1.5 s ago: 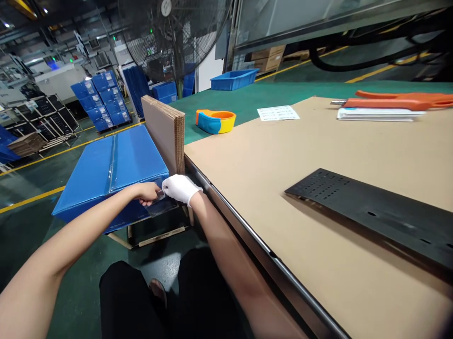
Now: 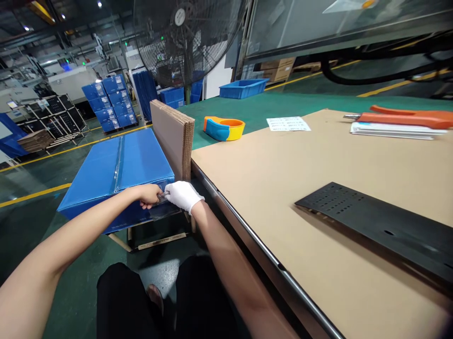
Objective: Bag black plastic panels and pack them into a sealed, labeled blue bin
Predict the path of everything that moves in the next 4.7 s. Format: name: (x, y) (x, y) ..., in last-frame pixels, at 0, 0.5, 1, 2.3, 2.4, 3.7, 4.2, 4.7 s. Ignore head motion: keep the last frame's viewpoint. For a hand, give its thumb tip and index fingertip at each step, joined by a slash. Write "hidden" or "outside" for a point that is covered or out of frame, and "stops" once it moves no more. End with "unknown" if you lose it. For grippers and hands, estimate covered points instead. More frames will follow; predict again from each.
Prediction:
left hand: (156, 202)/(162, 204) (156, 204)/(162, 203) (154, 204)/(158, 206) (156, 195)/(159, 193) (154, 194)/(155, 192) unknown
right hand: (164, 194)/(167, 195) (168, 209)/(167, 205) (162, 206)/(159, 206) (153, 205)/(154, 215) (153, 210)/(155, 220) unknown

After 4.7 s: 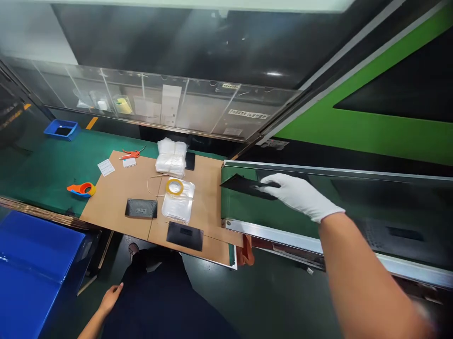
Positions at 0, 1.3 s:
black perforated plastic panel: (142, 208) (104, 193)

